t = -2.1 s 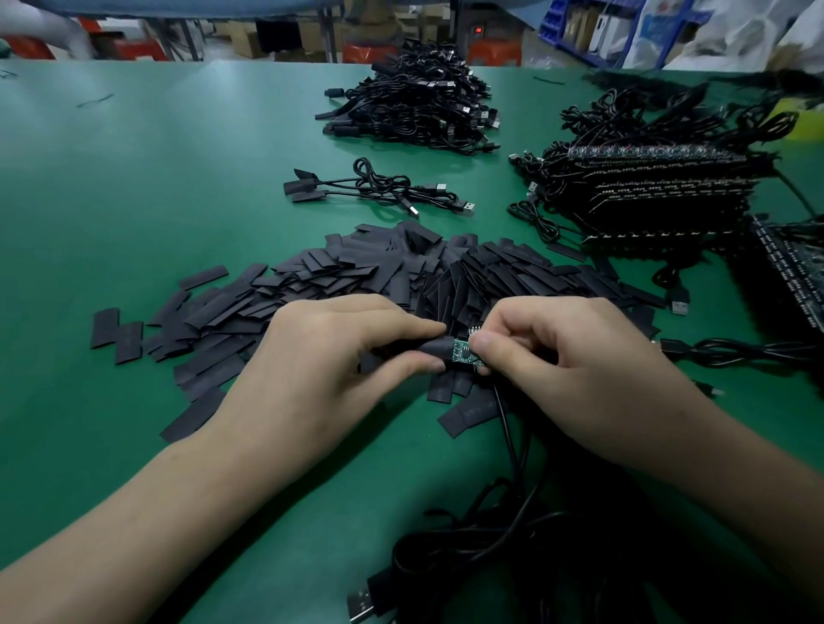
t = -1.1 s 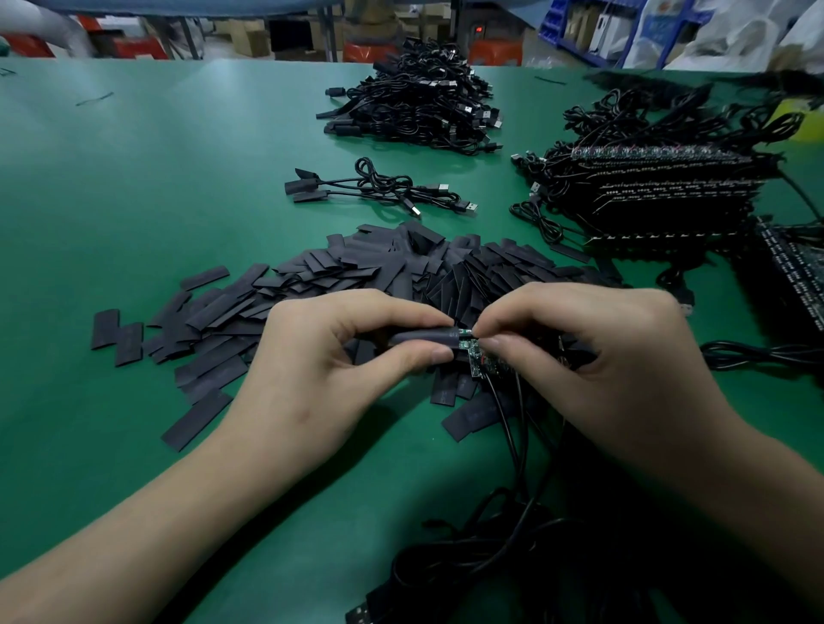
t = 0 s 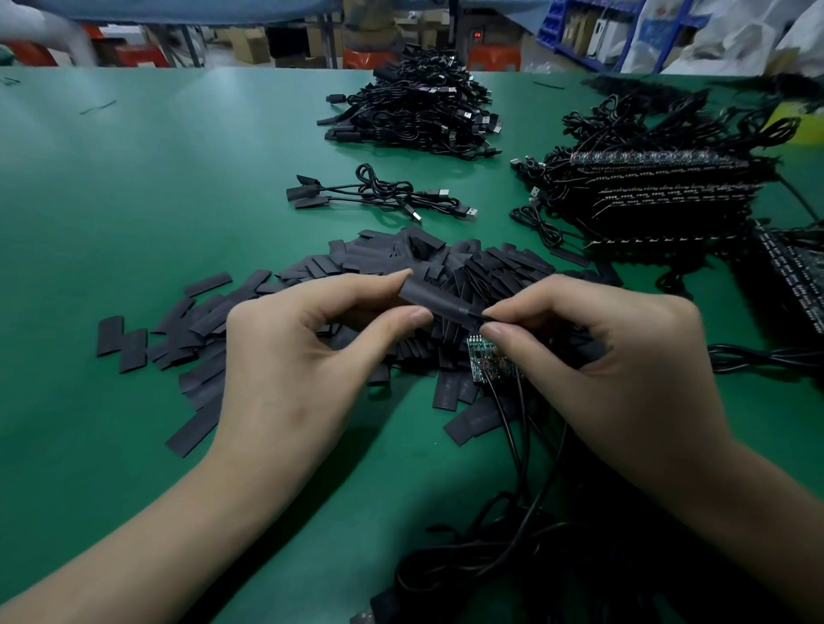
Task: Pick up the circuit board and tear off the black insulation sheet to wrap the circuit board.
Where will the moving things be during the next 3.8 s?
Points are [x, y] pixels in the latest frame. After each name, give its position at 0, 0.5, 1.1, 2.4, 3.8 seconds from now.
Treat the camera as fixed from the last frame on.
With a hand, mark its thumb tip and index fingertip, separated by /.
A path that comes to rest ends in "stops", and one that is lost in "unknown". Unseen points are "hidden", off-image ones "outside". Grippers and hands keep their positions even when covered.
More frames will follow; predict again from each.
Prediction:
small green circuit board with black USB cable: [463, 315] [462, 320] [448, 329] [455, 323] hidden
left hand: [427, 312]/[420, 274] [431, 324]/[416, 285] [468, 343]/[436, 285] [445, 324]/[417, 287] [472, 380]/[464, 357]
right hand: [493, 323]/[495, 322] [485, 329]/[490, 334] [472, 345]/[472, 345] [483, 347]/[477, 354] [478, 347]/[474, 354]

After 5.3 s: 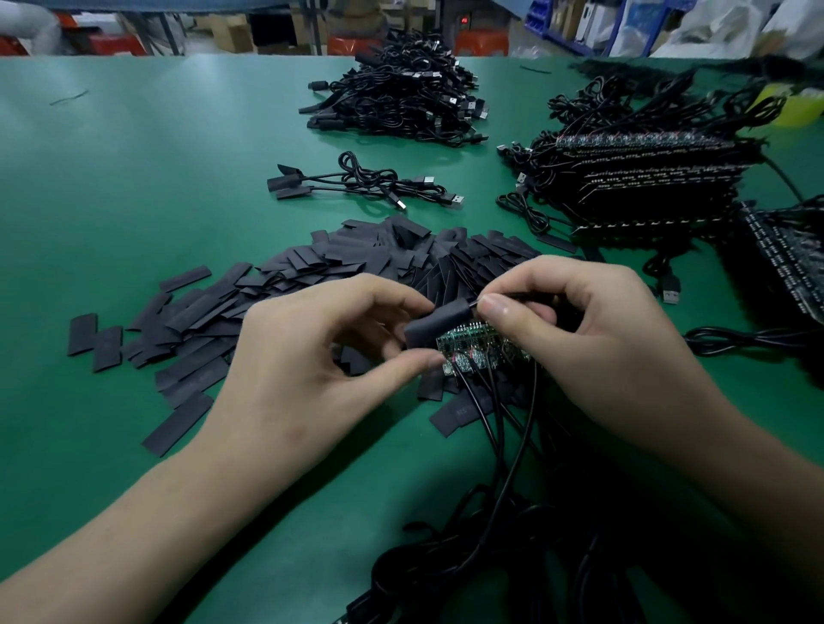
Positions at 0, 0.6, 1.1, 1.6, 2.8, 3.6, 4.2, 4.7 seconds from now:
small green circuit board with black USB cable: [457, 313] [467, 324] [459, 305] [408, 109] [260, 171] stops
black insulation sleeve: [436, 323] [454, 340] [438, 311] [385, 105] [251, 164] stops
strip of joined circuit boards with cables: [483, 346] [483, 346] [483, 346] [483, 346] [483, 343] [485, 330] [488, 336] [513, 325]
left hand: [455, 361]/[430, 310] [433, 377]/[446, 328] [410, 337]/[419, 306] [402, 311]/[411, 305] [434, 358]/[435, 339] [439, 344]/[444, 360] [445, 354]/[447, 370] [441, 338]/[446, 360]
right hand: [477, 304]/[478, 318] [482, 305]/[471, 310] [491, 310]/[474, 297] [466, 134]/[471, 145] [463, 341]/[458, 325] [446, 335]/[455, 341] [466, 344]/[464, 347] [474, 344]/[482, 344]

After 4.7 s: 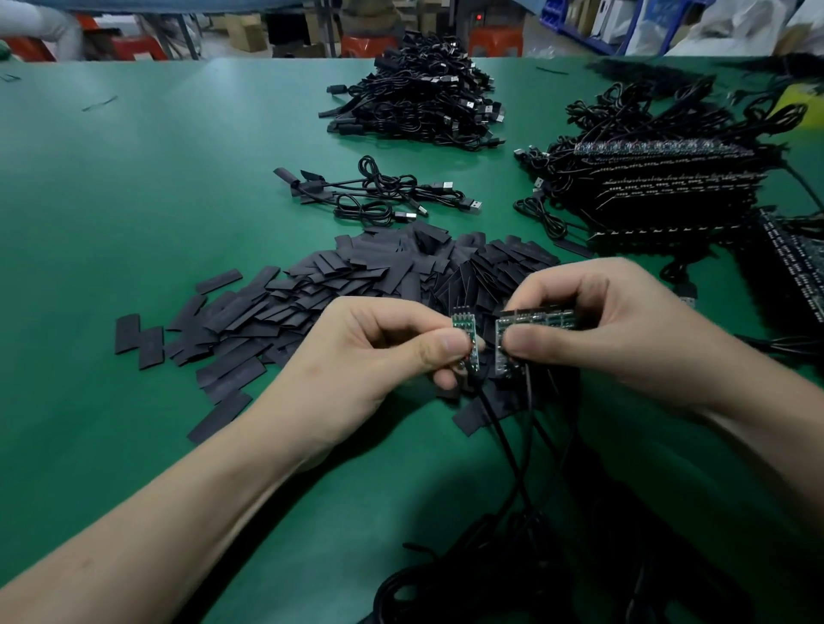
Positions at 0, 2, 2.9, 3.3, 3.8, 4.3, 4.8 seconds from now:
strip of joined circuit boards with cables: [534, 332] [501, 375] stops
left hand: [467, 344]/[471, 365] [395, 290]/[368, 335] [395, 354]/[385, 341] [408, 353]/[393, 350] [393, 335]/[400, 317] [421, 339]/[422, 317] [429, 348]/[430, 334]

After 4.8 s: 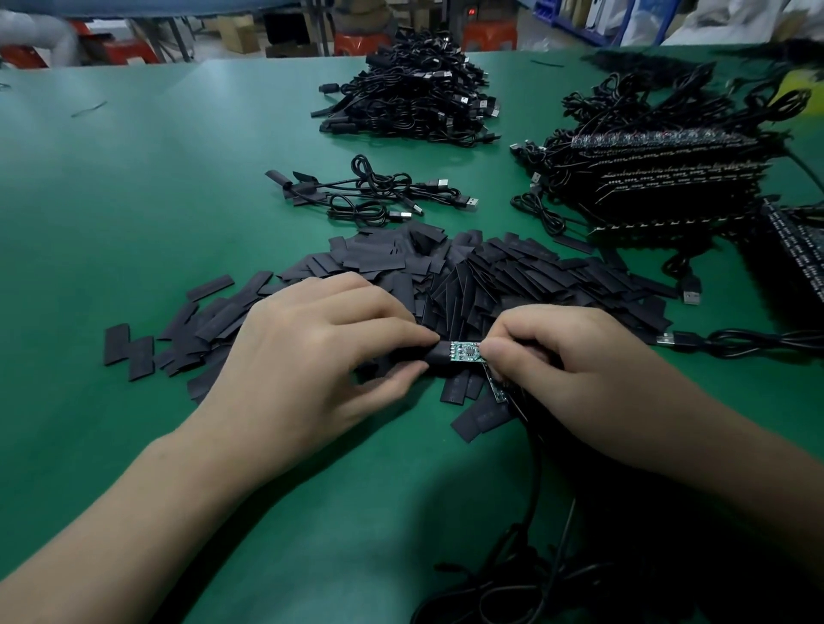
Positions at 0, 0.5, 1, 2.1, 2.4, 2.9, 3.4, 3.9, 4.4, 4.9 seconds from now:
small green circuit board with black USB cable: [466, 351] [466, 350] [470, 358] [471, 334] [470, 333] [470, 333] [469, 324] [464, 334] [472, 312] [463, 325]
black insulation sleeve: [429, 354] [431, 351] [434, 359] [429, 331] [428, 332] [427, 330] [431, 327] [437, 335] [450, 302] [447, 315]
left hand: [426, 353]/[428, 338] [423, 363]/[431, 338] [440, 376]/[440, 342] [442, 346]/[451, 318] [444, 349]/[450, 312] [439, 348]/[449, 320] [449, 341]/[450, 305] [463, 345]/[459, 306] unknown
right hand: [481, 343]/[503, 382] [480, 338]/[497, 379] [478, 348]/[500, 390] [497, 329]/[492, 330] [495, 328]/[493, 333] [502, 322]/[494, 327] [493, 327]/[488, 322] [490, 333]/[485, 328] [501, 319]/[500, 323] [483, 334]/[483, 332]

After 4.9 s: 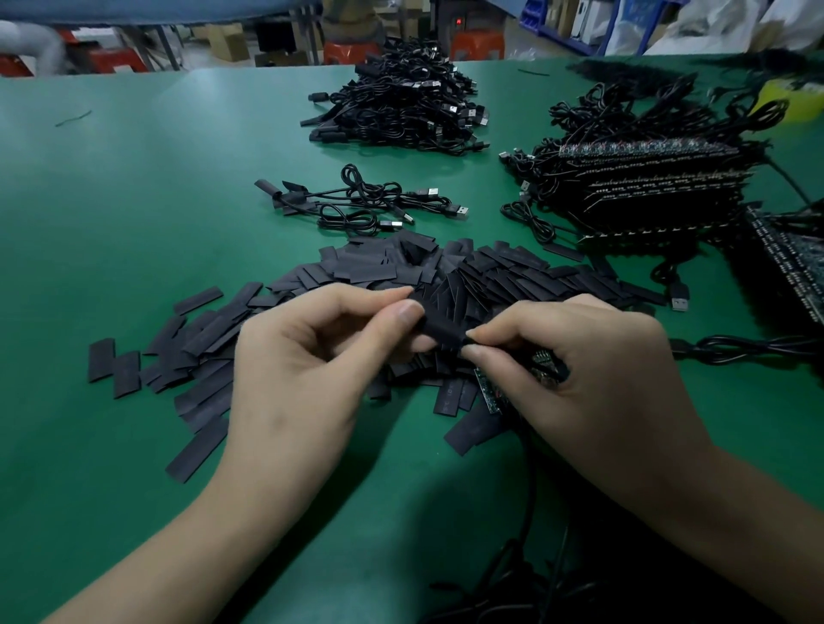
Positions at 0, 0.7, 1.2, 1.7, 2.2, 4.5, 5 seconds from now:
strip of joined circuit boards with cables: [500, 386] [500, 386] [500, 386] [500, 386] [518, 374] hidden hidden
small green circuit board with black USB cable: [455, 337] [433, 100] [291, 169] [293, 184] stops
black insulation sleeve: [439, 328] [411, 87] [285, 172] [286, 184] stops
small green circuit board with black USB cable: hidden hidden hidden hidden hidden [444, 350] [427, 341]
left hand: [415, 315]/[416, 296] [383, 298]/[392, 289] [426, 347]/[442, 349] [413, 332]/[438, 338] [454, 356]/[464, 341] [455, 357]/[451, 357] [439, 344]/[430, 351]
right hand: [475, 346]/[475, 344] [521, 163]/[528, 198] [329, 152]/[344, 155] [419, 262]/[418, 267] [494, 365]/[492, 351] unknown

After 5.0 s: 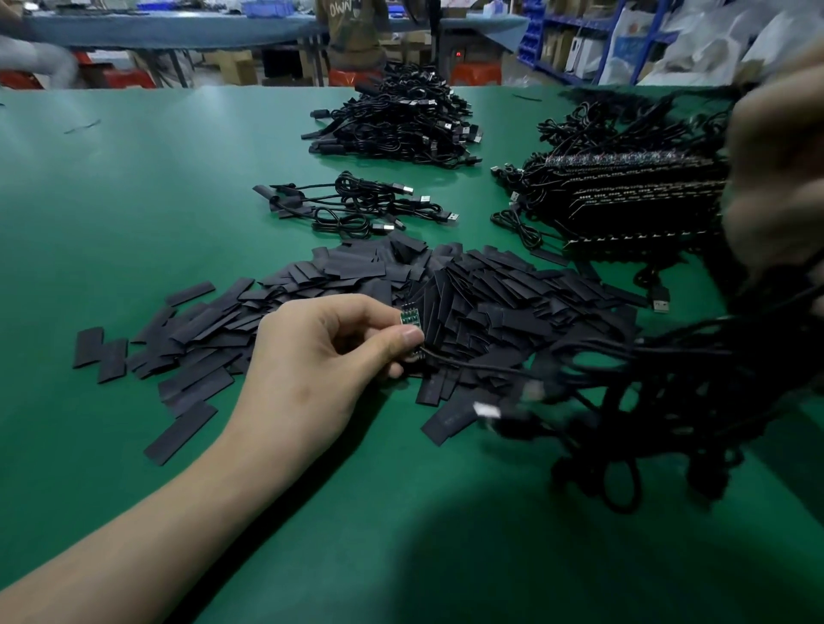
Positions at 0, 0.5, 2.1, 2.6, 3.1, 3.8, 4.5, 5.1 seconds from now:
small green circuit board with black USB cable: [411, 328] [416, 318] [439, 290] [452, 271] [469, 322] [458, 339] [455, 342] [447, 350]
black insulation sleeve: hidden hidden [433, 324] [431, 329] [422, 325] [418, 338] [416, 345] [412, 348]
left hand: [422, 329]/[414, 339] [423, 323]/[420, 332] [424, 327]/[434, 304] [418, 348]/[439, 304] [413, 330]/[411, 303] [410, 349]/[411, 318] [415, 356]/[419, 330] [413, 354]/[417, 328]

